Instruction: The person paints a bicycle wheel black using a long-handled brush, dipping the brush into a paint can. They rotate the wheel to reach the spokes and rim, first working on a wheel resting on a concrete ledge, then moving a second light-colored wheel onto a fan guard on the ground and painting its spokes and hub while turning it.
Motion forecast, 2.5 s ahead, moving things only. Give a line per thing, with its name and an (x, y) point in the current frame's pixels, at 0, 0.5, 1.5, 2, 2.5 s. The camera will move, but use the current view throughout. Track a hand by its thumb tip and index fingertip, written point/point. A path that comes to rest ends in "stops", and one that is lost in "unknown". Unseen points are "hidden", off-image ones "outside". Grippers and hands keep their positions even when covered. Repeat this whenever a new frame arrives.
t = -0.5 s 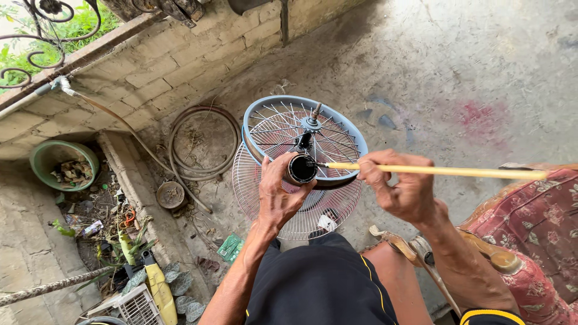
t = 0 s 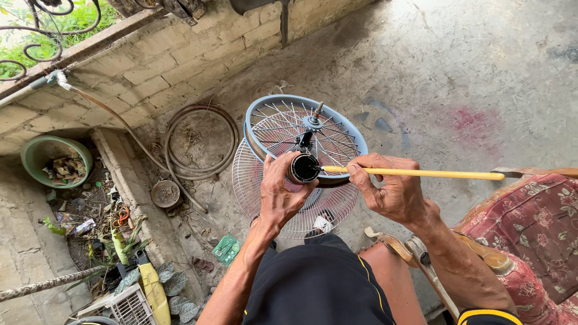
small can of black paint: (303, 169) (297, 166) (275, 166) (279, 167) (280, 166)
long yellow-handled paintbrush: (410, 172) (422, 164) (396, 169) (342, 150) (339, 148)
left hand: (315, 184)/(301, 155) (310, 179)/(294, 151) (291, 178)/(273, 154) stops
right hand: (352, 167)/(352, 164) (376, 158)/(372, 160) (366, 156)/(361, 155) (323, 147)/(325, 145) (320, 146)/(323, 145)

